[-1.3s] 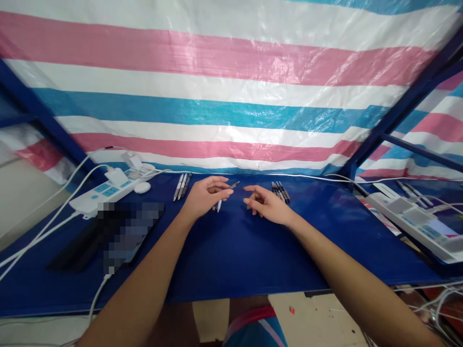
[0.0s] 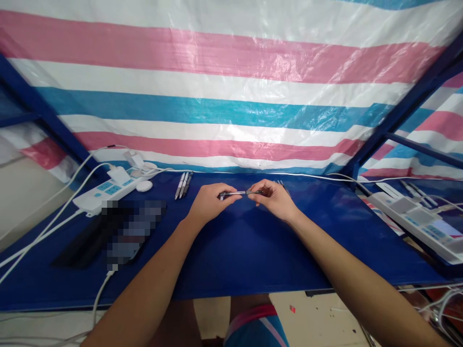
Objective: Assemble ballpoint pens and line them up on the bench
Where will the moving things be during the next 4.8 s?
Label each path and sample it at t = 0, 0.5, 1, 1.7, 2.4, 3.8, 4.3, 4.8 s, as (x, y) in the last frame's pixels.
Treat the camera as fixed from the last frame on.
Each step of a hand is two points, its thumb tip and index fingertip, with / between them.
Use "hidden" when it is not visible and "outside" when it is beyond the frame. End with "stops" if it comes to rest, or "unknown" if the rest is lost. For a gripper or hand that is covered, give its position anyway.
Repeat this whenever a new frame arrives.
grey pen barrel: (230, 194) (231, 187) (231, 188) (233, 187) (231, 185) (221, 179) (211, 180) (208, 178)
pen refill with dark grip: (252, 193) (251, 194) (251, 192) (252, 192) (251, 188) (247, 185) (246, 178) (252, 180)
left hand: (239, 197)/(237, 193) (241, 192)/(238, 187) (244, 194)/(243, 188) (246, 193)/(243, 188) (242, 188)/(240, 185) (230, 179)/(227, 177) (214, 172)/(210, 171) (211, 169)/(210, 165)
right hand: (248, 197)/(254, 194) (251, 189)/(256, 193) (252, 191)/(258, 190) (254, 189)/(260, 190) (254, 185)/(251, 194) (253, 191)/(256, 188) (255, 190)/(259, 187) (257, 189)/(257, 183)

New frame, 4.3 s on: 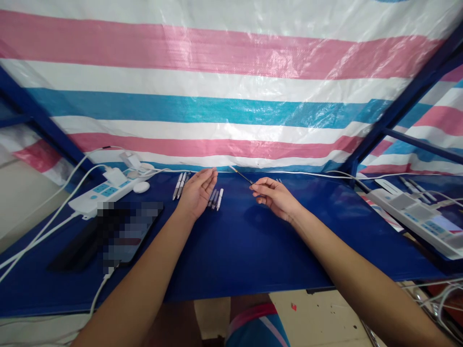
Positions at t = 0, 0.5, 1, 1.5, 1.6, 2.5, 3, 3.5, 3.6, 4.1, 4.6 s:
grey pen barrel: (208, 180) (205, 178) (202, 186) (202, 189) (202, 190) (203, 197) stops
pen refill with dark grip: (245, 177) (250, 179) (254, 184) (253, 187) (251, 190) (275, 175) (268, 182) (264, 187) stops
grey pen barrel: (187, 180) hidden hidden hidden hidden hidden hidden (186, 180) (186, 180) (193, 182) (204, 175)
left hand: (211, 171)/(208, 171) (209, 169)/(207, 165) (206, 179)/(205, 175) (206, 184)/(207, 180) (207, 181)/(207, 179) (207, 178)/(209, 176) (197, 179)/(198, 174) (192, 187)/(186, 180) (192, 187)/(186, 181) (195, 187)/(190, 185) (207, 175)/(209, 177)
right hand: (254, 189)/(257, 186) (255, 188)/(255, 183) (251, 189)/(248, 173) (251, 190)/(251, 169) (250, 191)/(250, 173) (271, 175)/(281, 157) (269, 185)/(269, 176) (268, 183)/(269, 177) (267, 182)/(268, 177) (270, 184)/(264, 181) (264, 181)/(262, 179)

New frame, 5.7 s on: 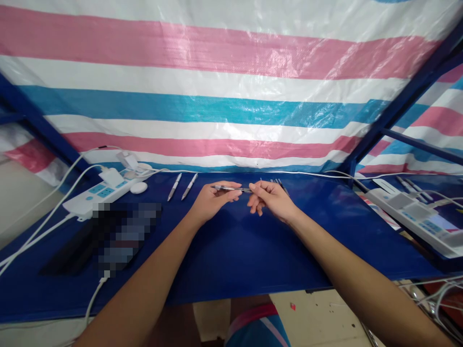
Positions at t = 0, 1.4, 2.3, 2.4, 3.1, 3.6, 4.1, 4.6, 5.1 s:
grey pen barrel: (227, 188) (227, 191) (228, 189) (228, 190) (215, 181) (205, 181) (194, 183) (200, 194) hidden
pen refill with dark grip: (247, 190) (248, 192) (248, 191) (247, 192) (244, 185) (249, 183) (249, 182) (253, 182) (254, 185)
left hand: (241, 194)/(240, 187) (241, 196)/(242, 189) (241, 194)/(240, 189) (242, 195)/(241, 190) (226, 177)/(227, 179) (211, 172)/(212, 164) (197, 186)/(201, 175) (201, 191)/(205, 183) (216, 179)/(216, 167)
right hand: (251, 185)/(251, 196) (250, 189)/(249, 192) (246, 195)/(246, 192) (247, 192)/(245, 195) (250, 191)/(253, 188) (252, 189)/(257, 186) (252, 189)/(256, 187) (253, 187)/(257, 187) (254, 185)/(254, 168)

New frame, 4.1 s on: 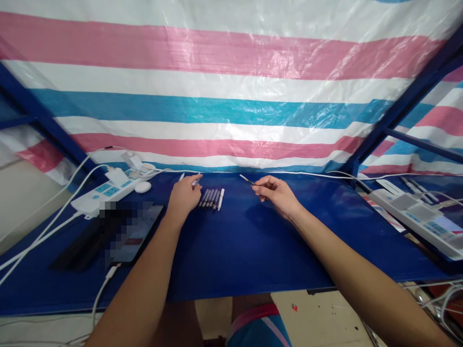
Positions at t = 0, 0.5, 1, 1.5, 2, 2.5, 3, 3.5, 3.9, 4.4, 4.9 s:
grey pen barrel: (196, 183) (202, 193) hidden hidden hidden (202, 197) (202, 197) (202, 197) (202, 197) (202, 197) hidden
pen refill with dark grip: (250, 182) (254, 182) (255, 185) (257, 191) (265, 183) (264, 188) (264, 188) (264, 188) hidden hidden hidden
white pen barrel: (192, 185) (192, 185) (192, 185) (192, 185) (192, 185) (193, 184) (194, 182) (194, 181) (198, 181) (202, 171) (202, 184)
left hand: (199, 186)/(203, 175) (203, 191)/(208, 183) (218, 179)/(218, 167) (225, 183)/(226, 174) (220, 183)/(221, 174) (207, 178)/(208, 172) (205, 176)/(206, 171) (190, 184)/(188, 181) (195, 185)/(192, 175) (206, 173)/(193, 160) (205, 169)/(201, 158)
right hand: (253, 189)/(257, 187) (254, 187)/(259, 187) (256, 185)/(256, 168) (253, 189)/(258, 177) (263, 180)/(264, 165) (289, 179)/(292, 168) (268, 183)/(272, 174) (270, 180)/(272, 175) (263, 182)/(264, 177) (264, 178)/(265, 169) (260, 182)/(260, 172)

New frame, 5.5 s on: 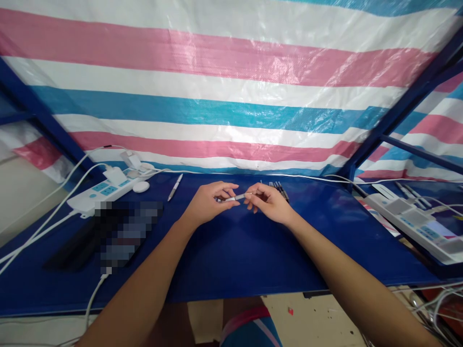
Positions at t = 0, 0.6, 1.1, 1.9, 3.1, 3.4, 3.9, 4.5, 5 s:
white pen barrel: (230, 199) (223, 185) (227, 190) (224, 187) (226, 189) (220, 183) (213, 177) (220, 184) (217, 188)
pen refill with grey grip: hidden (246, 187) (249, 196) (246, 192) (249, 195) (246, 190) (245, 185) stops
left hand: (238, 204)/(239, 188) (230, 189)/(225, 183) (240, 198)/(239, 192) (238, 195)/(238, 189) (241, 196)/(238, 192) (235, 188)/(234, 186) (225, 181)/(226, 177) (225, 182)/(226, 186) (215, 179)/(213, 176)
right hand: (247, 197)/(246, 196) (252, 189)/(252, 191) (247, 196)/(245, 199) (249, 193)/(246, 191) (251, 188)/(244, 191) (247, 196)/(249, 186) stops

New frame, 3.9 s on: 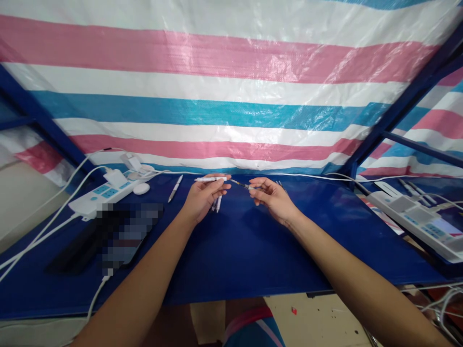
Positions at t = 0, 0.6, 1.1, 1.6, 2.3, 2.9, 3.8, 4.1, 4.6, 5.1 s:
white pen barrel: (212, 178) (220, 185) (216, 189) (194, 194) hidden hidden hidden (196, 198) stops
pen refill with grey grip: (245, 185) (244, 187) (245, 185) (245, 183) (252, 179) (250, 183) (260, 190) (261, 189) (264, 193) hidden
white pen with grey grip: (175, 188) (175, 188) (175, 188) (175, 188) (175, 188) (175, 188) hidden hidden (184, 182) (188, 186)
left hand: (224, 181)/(225, 178) (224, 183)/(225, 186) (214, 179)/(212, 177) (195, 180)/(191, 173) (203, 186)/(207, 181) (214, 186)/(219, 183) (199, 181)/(200, 178) (193, 183)/(192, 180) (191, 188)/(187, 190) (190, 194)/(189, 184)
right hand: (250, 193)/(251, 184) (250, 194)/(250, 186) (251, 193)/(252, 186) (253, 188)/(252, 186) (257, 186)/(254, 178) (254, 195)/(250, 178) (259, 192)/(253, 187) (263, 190)/(259, 186) (265, 187)/(262, 185) (260, 189)/(257, 187)

